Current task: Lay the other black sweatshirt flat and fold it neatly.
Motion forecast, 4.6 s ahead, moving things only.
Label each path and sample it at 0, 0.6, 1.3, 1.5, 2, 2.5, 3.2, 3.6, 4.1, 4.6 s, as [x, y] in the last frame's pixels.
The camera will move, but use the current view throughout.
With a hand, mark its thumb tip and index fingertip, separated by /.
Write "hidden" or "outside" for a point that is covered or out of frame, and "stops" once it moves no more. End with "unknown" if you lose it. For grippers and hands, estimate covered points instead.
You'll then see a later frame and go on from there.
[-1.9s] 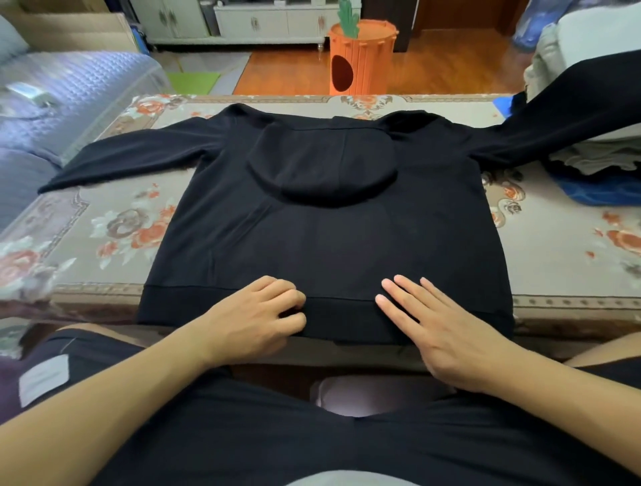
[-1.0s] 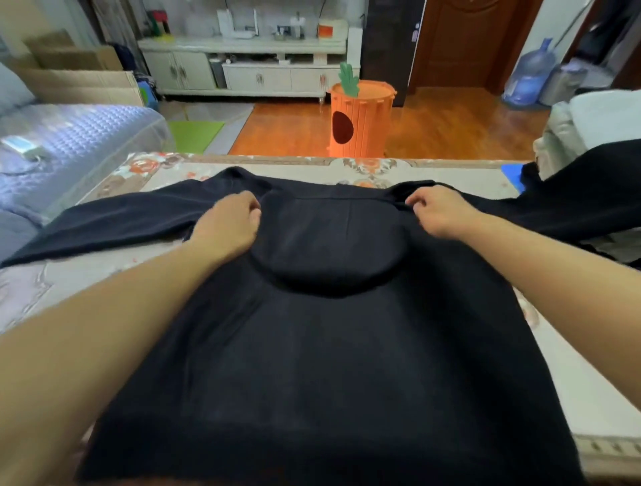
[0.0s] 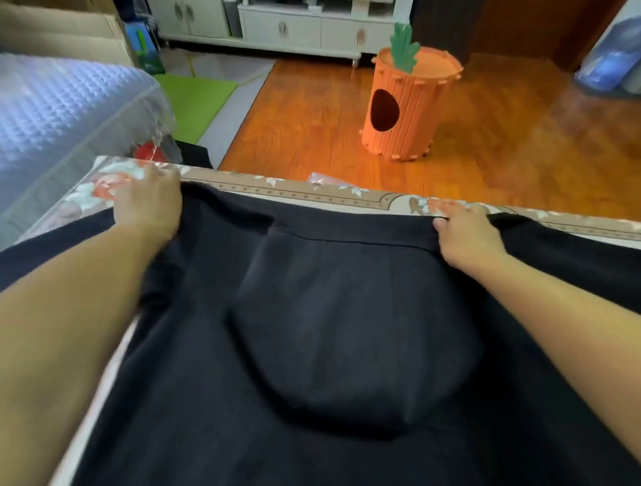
black hooded sweatshirt: [340, 396] [348, 408] outside outside [352, 434] [359, 426] [375, 460] [360, 435] [370, 427] [355, 402]
left hand: [161, 196]/[163, 179] [267, 269]/[256, 235] outside outside [478, 478]/[479, 404] [447, 423]/[430, 358] [361, 450]/[367, 424] [316, 433]/[319, 396] [348, 420]/[347, 410] [277, 388]/[269, 369]
right hand: [439, 218]/[446, 213] [484, 272]/[495, 242] outside outside outside outside [562, 485]/[531, 452] [605, 349]/[590, 327] [630, 286]/[590, 285] [530, 228]/[523, 220]

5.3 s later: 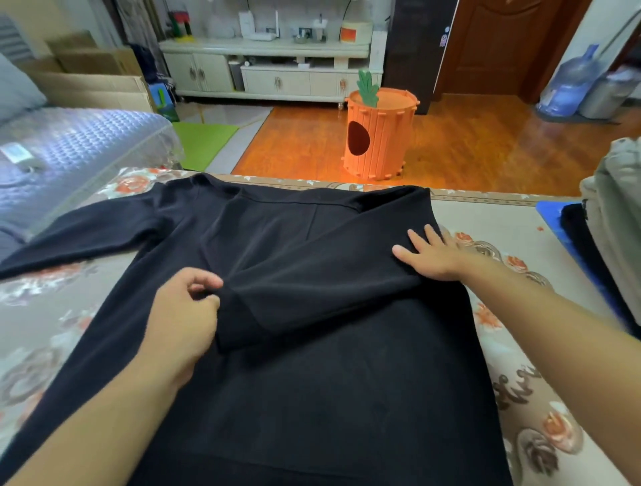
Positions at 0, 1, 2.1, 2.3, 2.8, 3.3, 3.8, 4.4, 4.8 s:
black hooded sweatshirt: [290, 316] [277, 315] [267, 291] [273, 290] [283, 296] [277, 295] [286, 304] [288, 304] [304, 296]
left hand: [212, 298]/[221, 283] [281, 316]/[281, 274] outside outside [179, 245]/[161, 208] [141, 231]/[152, 220] [136, 238]/[151, 220] [207, 186]/[202, 190] [222, 190]/[213, 178]
right hand: [395, 246]/[411, 231] [360, 237]/[378, 222] [209, 254]/[216, 225] [209, 252]/[214, 227] [382, 206]/[371, 229] [341, 255]/[330, 253] [286, 263]/[287, 276] [265, 257]/[269, 251] [268, 260]/[272, 257]

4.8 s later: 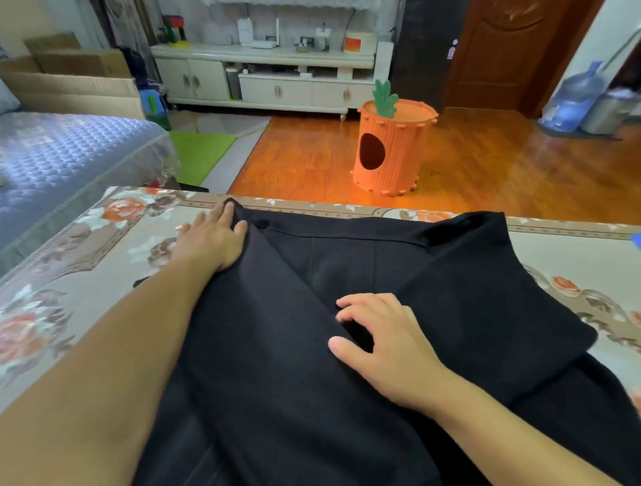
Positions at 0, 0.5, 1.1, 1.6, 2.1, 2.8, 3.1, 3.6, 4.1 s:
black hooded sweatshirt: [361, 366] [349, 369] [349, 340] [357, 349] [350, 370] [379, 451] [379, 451] [389, 474] [386, 463]
left hand: [242, 220]/[227, 202] [231, 244]/[253, 219] [222, 202]/[218, 197] [322, 239]/[316, 218] [345, 307]/[332, 265] [363, 343]/[317, 302] outside/[327, 464] [266, 441]/[261, 476] outside
right hand: [332, 335]/[330, 325] [328, 299]/[326, 304] [340, 247]/[340, 225] [342, 250]/[339, 232] [462, 232]/[447, 228] [470, 376]/[466, 324] [470, 384]/[464, 365] [494, 316]/[469, 280] [487, 338]/[484, 296]

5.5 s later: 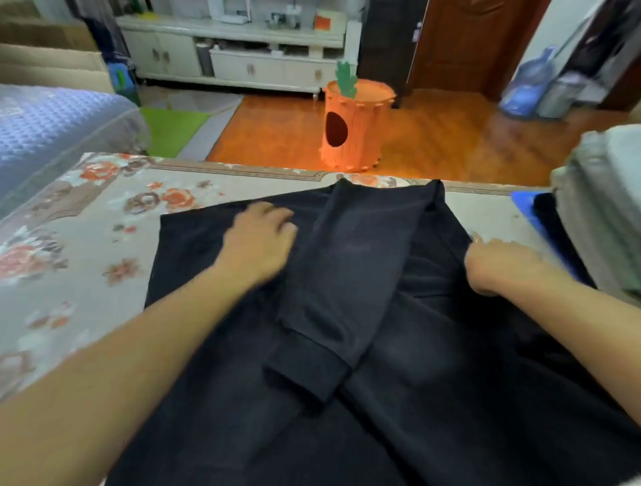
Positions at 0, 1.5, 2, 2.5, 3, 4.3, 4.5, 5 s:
black hooded sweatshirt: [346, 336] [359, 373] [372, 363] [374, 423] [375, 363] [358, 351] stops
left hand: [290, 226]/[287, 215] outside [256, 484]/outside outside [200, 375]/[222, 372] outside/[339, 420] outside/[345, 416] outside/[392, 414]
right hand: [478, 270]/[475, 246] outside/[415, 420] outside/[487, 442] outside [531, 350]/[513, 352] [508, 470]/[493, 401] [571, 458]/[511, 382] [521, 395]/[482, 339]

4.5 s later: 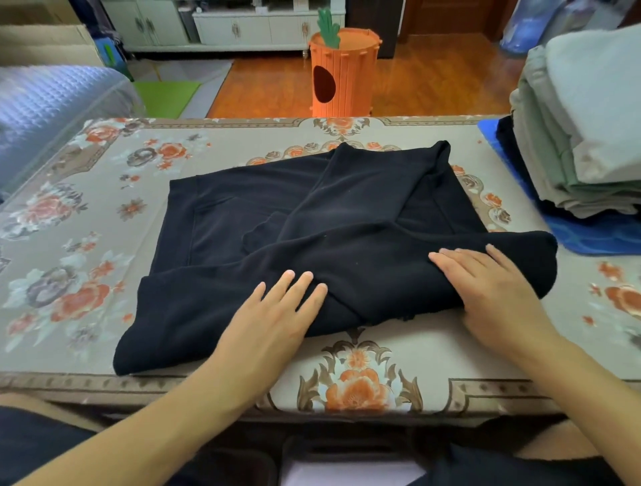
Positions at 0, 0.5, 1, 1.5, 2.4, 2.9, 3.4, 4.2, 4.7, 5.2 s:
black hooded sweatshirt: [325, 256] [325, 256] [325, 256] [325, 256] [322, 243] [339, 270] [328, 272] [327, 275] [331, 271] [331, 271]
left hand: [270, 348]/[310, 290] [335, 313]/[337, 275] [296, 272]/[279, 238] [265, 192]/[252, 173] [234, 159]/[216, 159] [213, 279]/[261, 249] [394, 246]/[403, 218] [386, 252]/[403, 225] [331, 218]/[313, 196] [225, 258]/[214, 238]
right hand: [483, 308]/[441, 259] [437, 256]/[412, 222] [373, 225]/[380, 198] [369, 161]/[373, 151] [373, 155]/[375, 141] [425, 238]/[411, 233] [454, 229]/[421, 229] [483, 215]/[492, 206] [400, 198]/[416, 183] [325, 234]/[337, 203]

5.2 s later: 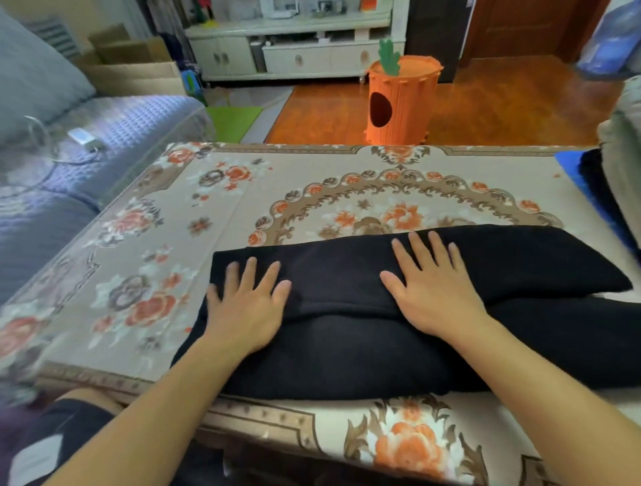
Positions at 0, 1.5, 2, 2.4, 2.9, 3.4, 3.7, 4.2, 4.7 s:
black hooded sweatshirt: [391, 313] [322, 307] [399, 332] [410, 318] [410, 316] [444, 324] [444, 324] [444, 324] [424, 320]
left hand: [282, 283]/[273, 261] [213, 202]/[215, 195] [355, 217]/[348, 199] [473, 301]/[456, 274] [536, 341]/[479, 305] [512, 363]/[497, 347] [402, 292]/[384, 242] [438, 319]/[431, 270] [460, 399]/[497, 350]
right hand: [385, 270]/[397, 237] [327, 310]/[326, 267] [429, 318]/[410, 281] [483, 338]/[464, 294] [540, 322]/[504, 310] [414, 261]/[413, 230] [418, 256]/[417, 229] [441, 246]/[437, 236] [432, 255]/[444, 253]

